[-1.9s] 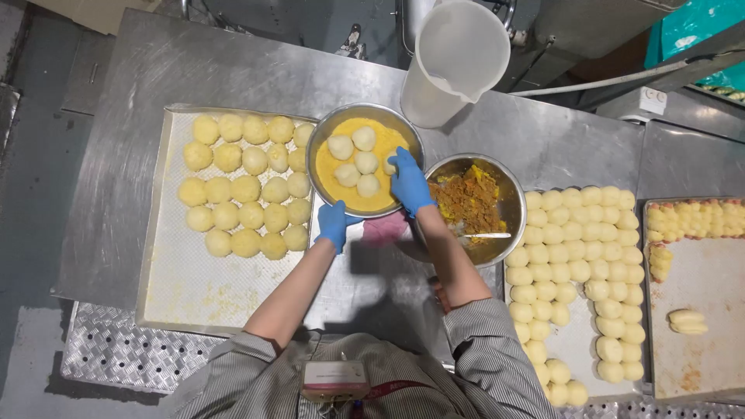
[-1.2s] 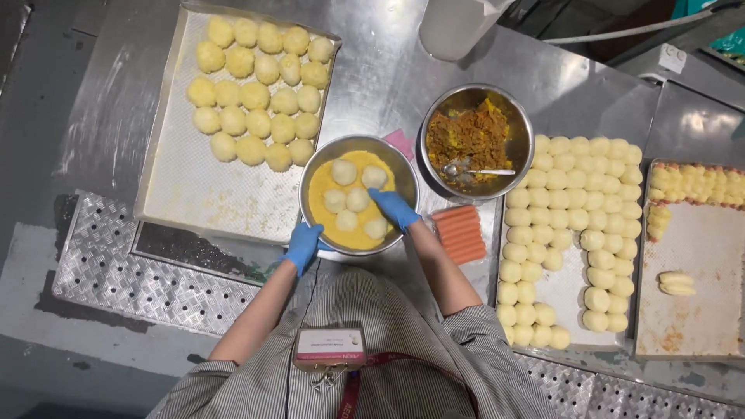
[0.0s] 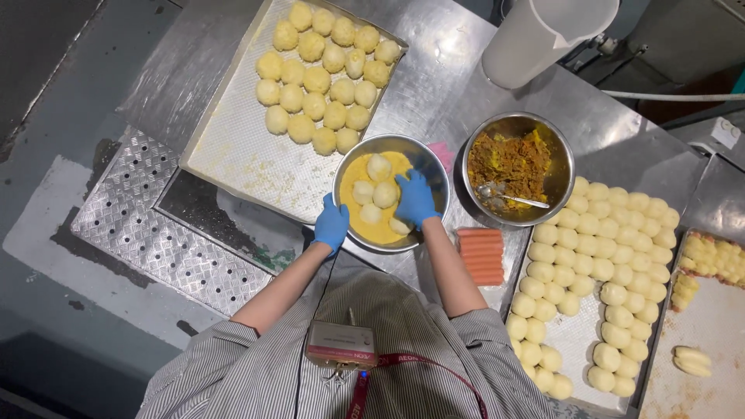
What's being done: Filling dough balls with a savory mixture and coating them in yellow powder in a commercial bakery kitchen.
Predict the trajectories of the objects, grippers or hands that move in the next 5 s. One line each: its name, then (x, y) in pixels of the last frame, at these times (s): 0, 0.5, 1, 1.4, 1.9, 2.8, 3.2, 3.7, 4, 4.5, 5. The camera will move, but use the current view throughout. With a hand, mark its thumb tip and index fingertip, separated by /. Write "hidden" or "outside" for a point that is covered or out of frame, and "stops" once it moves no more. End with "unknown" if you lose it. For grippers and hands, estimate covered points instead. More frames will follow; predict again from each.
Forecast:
filled dough ball: (404, 175) (407, 176) (271, 122) (254, 106) stops
filled dough ball: (378, 168) (378, 168) (386, 168) (383, 161) (382, 162) hidden hidden (367, 145) (325, 160) (333, 161) (333, 161)
filled dough ball: (385, 194) (385, 194) (385, 194) (385, 194) (385, 194) (391, 183) (395, 180) hidden hidden hidden (402, 173)
left hand: (344, 204)/(330, 193) (409, 192)/(402, 150) (288, 127)/(261, 109) (256, 103)/(241, 93) (365, 166)/(362, 154) (382, 157)/(386, 145) (387, 157)/(401, 141) (373, 153)/(364, 132) (335, 164)/(318, 152) (369, 160)/(367, 149) (402, 176)/(407, 159)
right hand: (397, 208)/(395, 175) (412, 173)/(404, 162) (377, 185)/(397, 153) (383, 172)/(392, 158) (386, 208)/(414, 181) (398, 197)/(406, 182) (390, 188)/(400, 159) (395, 191)/(391, 157) (397, 188)/(386, 174) (403, 195)/(407, 177) (401, 186)/(406, 150)

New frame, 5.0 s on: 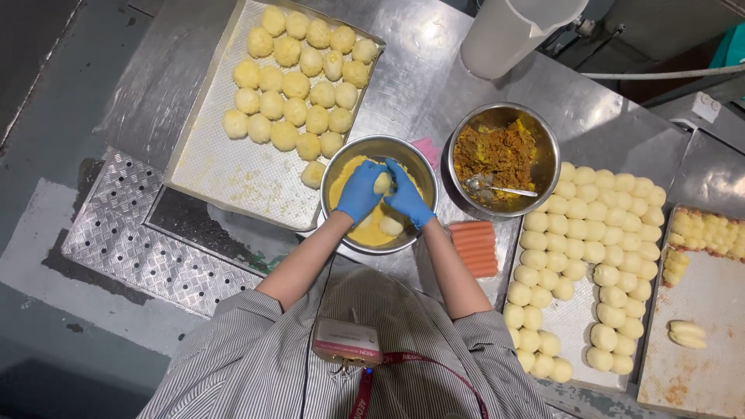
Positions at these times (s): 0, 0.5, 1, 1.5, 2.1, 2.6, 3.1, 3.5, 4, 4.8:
filled dough ball: (383, 184) (297, 167) stops
filled dough ball: (353, 199) (353, 199) hidden hidden hidden hidden (266, 156) (276, 164) stops
filled dough ball: (392, 225) (369, 192) (387, 190) hidden hidden hidden (382, 207) (389, 198) (243, 154) (254, 155)
filled dough ball: (360, 219) (360, 219) (360, 219) (360, 219) (360, 219) (360, 219) (360, 219) hidden hidden (371, 191)
left hand: (382, 188)/(386, 170) (298, 175)/(286, 154) (344, 199)/(342, 175) (349, 216)/(352, 206) (360, 204)/(359, 188) (359, 215)/(367, 200) (273, 160)/(253, 154) (354, 192)/(353, 160) (257, 157)/(232, 140) (378, 204)/(376, 175)
right hand: (383, 198)/(386, 160) (372, 204)/(369, 183) (382, 206)/(382, 186) (394, 215)/(390, 182) (372, 226)/(374, 204) (382, 221)/(379, 204) (378, 215)/(380, 197) (381, 200)/(394, 181) (393, 215)/(405, 190) (393, 201)/(406, 181)

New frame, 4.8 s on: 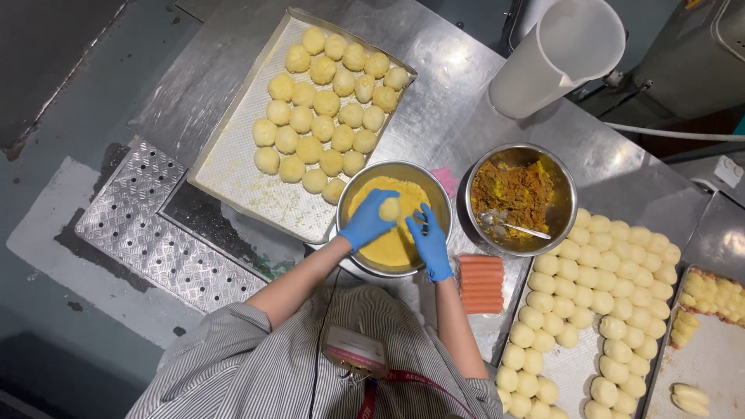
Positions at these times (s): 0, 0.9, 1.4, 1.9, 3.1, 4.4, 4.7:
steel bowl of yellow powder: (395, 219) (393, 216) (445, 121) (456, 111) stops
filled dough ball: (389, 209) (249, 140) (258, 151) stops
plain pale dough piece: hidden hidden hidden hidden hidden (452, 266) (418, 243)
left hand: (394, 223)/(396, 195) (262, 132)/(235, 115) (328, 106)/(327, 92) (446, 188)/(467, 187) (501, 306)/(504, 293) (444, 263)/(451, 249) (415, 238)/(417, 227)
right hand: (409, 222)/(424, 203) (414, 257)/(409, 256) (437, 167)/(432, 164) (476, 220)/(490, 221) outside (456, 273)/(467, 260) (419, 248)/(432, 240)

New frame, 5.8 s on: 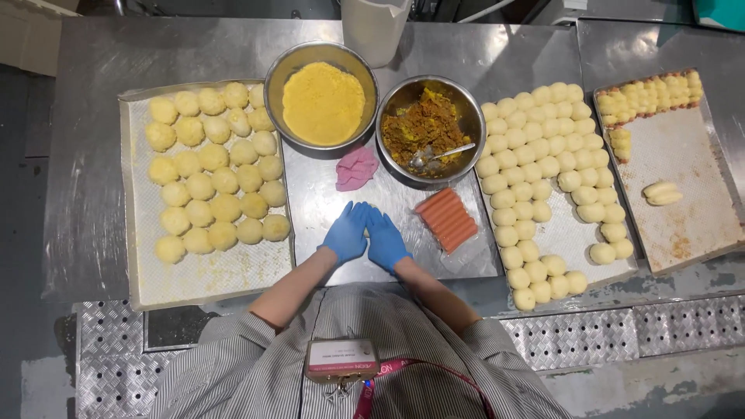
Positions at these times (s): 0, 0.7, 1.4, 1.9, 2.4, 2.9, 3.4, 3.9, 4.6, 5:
plain pale dough piece: (365, 233) (369, 223) (370, 226) (367, 231) (370, 220) (370, 220) (375, 228) (376, 175) (395, 193) (323, 224)
left hand: (362, 236)/(368, 208) (366, 256)/(365, 232) (367, 249)/(362, 220) (367, 237)/(362, 208) (365, 262)/(364, 229) (369, 213)/(367, 199) (373, 234)/(370, 227) (346, 166)/(380, 158) (379, 187)/(396, 177) (312, 224)/(323, 213)
right hand: (375, 240)/(367, 209) (370, 258)/(368, 232) (367, 256)/(375, 225) (365, 237)/(367, 206) (367, 261)/(374, 229) (367, 265)/(374, 229) (372, 235)/(378, 217) (387, 199)/(397, 166) (437, 162)/(437, 141) (352, 183)/(352, 161)

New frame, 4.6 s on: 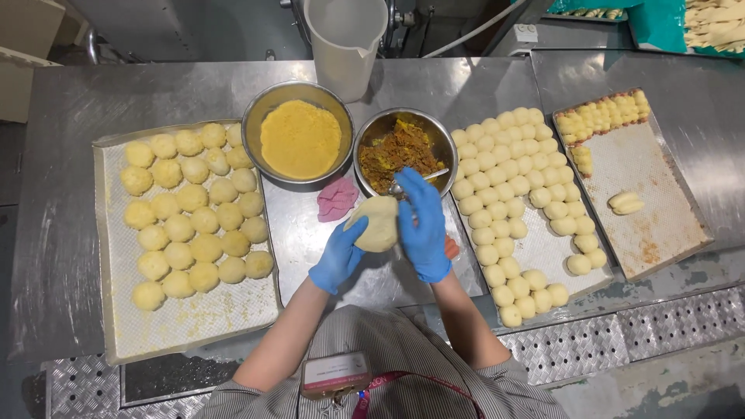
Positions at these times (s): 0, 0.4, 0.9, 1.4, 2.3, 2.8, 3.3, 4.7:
plain pale dough piece: (375, 223) (307, 257) (261, 282) (234, 322) outside outside outside (348, 239)
pink cloth: (336, 199) (337, 197) (371, 215) (316, 202) (191, 392) (191, 410) outside (293, 218)
left hand: (359, 218)/(376, 207) (295, 257)/(306, 246) (247, 287)/(254, 273) (220, 331)/(222, 316) outside outside outside (326, 239)/(343, 225)
right hand: (412, 194)/(412, 173) (333, 213)/(333, 192) (372, 220)/(374, 203) (314, 215)/(308, 188) (160, 392)/(166, 394) outside outside (431, 322)/(438, 310)

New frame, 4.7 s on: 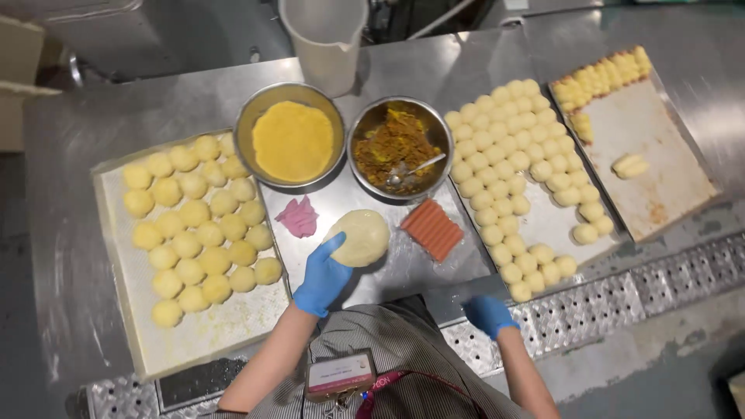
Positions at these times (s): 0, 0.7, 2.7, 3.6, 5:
plain pale dough piece: (357, 237) (422, 230) (374, 222) (386, 206) (367, 252)
left hand: (336, 239)/(351, 223) (410, 228)/(416, 220) (347, 201)/(371, 198) (377, 209)/(392, 197) (298, 226)/(363, 195)
right hand: (445, 309)/(451, 297) (445, 224)/(435, 214) (392, 216)/(387, 193) (387, 187)/(387, 175) (365, 251)/(362, 237)

